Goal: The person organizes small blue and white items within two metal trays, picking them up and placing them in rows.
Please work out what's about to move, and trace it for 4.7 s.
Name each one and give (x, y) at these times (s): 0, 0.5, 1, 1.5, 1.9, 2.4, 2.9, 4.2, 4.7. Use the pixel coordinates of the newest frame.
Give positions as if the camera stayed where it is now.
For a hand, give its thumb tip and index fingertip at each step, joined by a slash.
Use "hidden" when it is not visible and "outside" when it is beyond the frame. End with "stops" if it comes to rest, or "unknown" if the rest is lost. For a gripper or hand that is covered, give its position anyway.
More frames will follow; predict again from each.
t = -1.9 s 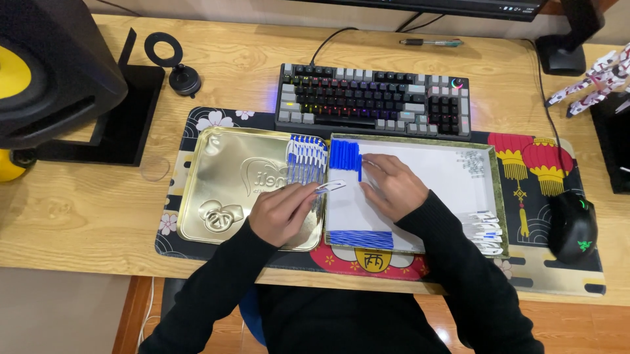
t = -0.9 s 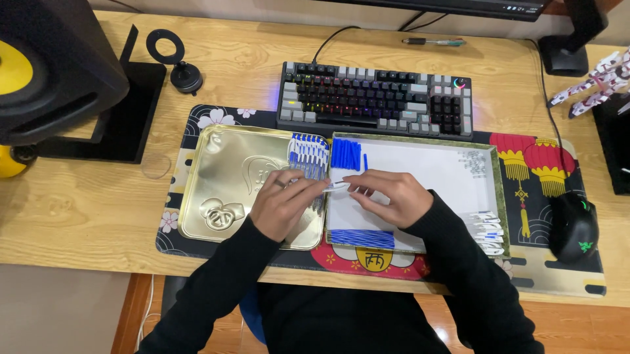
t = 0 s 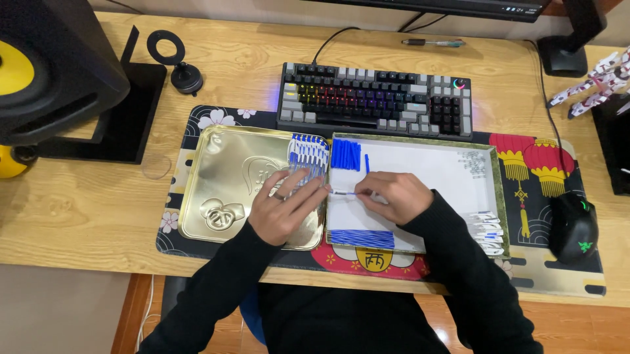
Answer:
white and clear pen barrel: (321, 191) (304, 160) (304, 159) (306, 160) (309, 163) (310, 163) (311, 164) stops
thin blue ink refill: (348, 194) (365, 161) (351, 213) hidden hidden hidden hidden hidden hidden
left hand: (316, 192)/(327, 189) (288, 169)/(295, 156) (289, 167)/(296, 155) (292, 168)/(299, 157) (296, 172)/(304, 160) (295, 172)/(303, 160) (295, 171)/(303, 160) (298, 174)/(305, 163) (298, 174)/(308, 163)
right hand: (361, 197)/(357, 193) (402, 165)/(396, 160) (372, 207)/(366, 200) (350, 225)/(342, 222) (342, 236)/(337, 233) (345, 240)/(338, 239) (341, 231)/(340, 230) (362, 194)/(356, 190) (341, 233)/(335, 229)

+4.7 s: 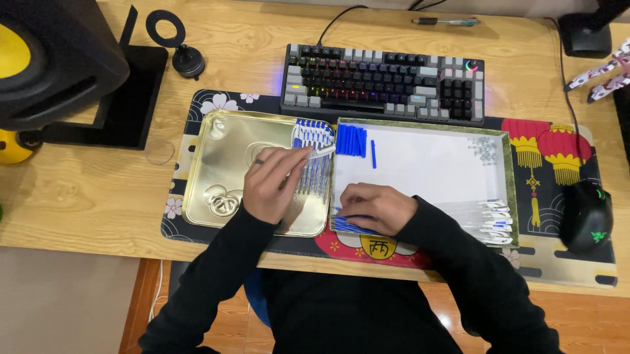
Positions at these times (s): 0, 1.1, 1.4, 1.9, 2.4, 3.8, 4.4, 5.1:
white and clear pen barrel: (318, 153) (318, 154) (319, 154) (322, 157) (324, 157) (326, 158) (333, 163) (335, 163)
short blue plastic tube: (373, 154) (373, 154) (373, 154) (373, 154) (373, 150) (367, 141) (377, 158) (374, 154)
left hand: (303, 160)/(312, 148) (302, 161)/(311, 149) (304, 162)/(312, 151) (307, 164)/(315, 153) (308, 163)/(318, 153) (311, 164)/(320, 154) (318, 170)/(327, 159) (319, 171)/(329, 160)
right hand: (346, 220)/(340, 216) (340, 221)/(335, 218) (340, 221)/(336, 218) (362, 183)/(359, 180) (374, 177)/(372, 168) (363, 184)/(362, 154) (363, 189)/(358, 180) (373, 170)/(371, 154)

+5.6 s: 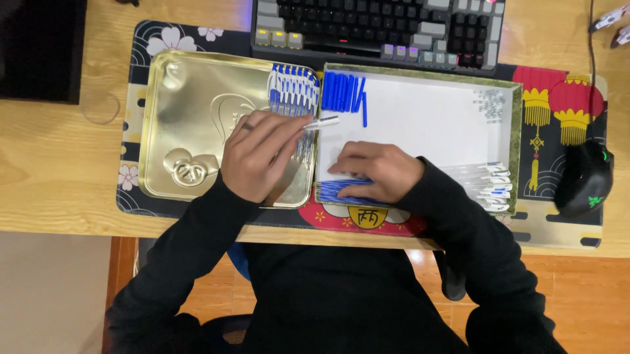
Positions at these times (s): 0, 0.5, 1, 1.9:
white and clear pen barrel: (319, 124) (314, 121) (318, 121) (280, 99)
left hand: (299, 133)/(310, 119) (295, 129)/(306, 117) (298, 130)/(312, 118) (270, 121)/(283, 81)
right hand: (338, 191)/(332, 172) (360, 143)/(361, 137) (356, 140)/(358, 106) (619, 187)/(605, 131)

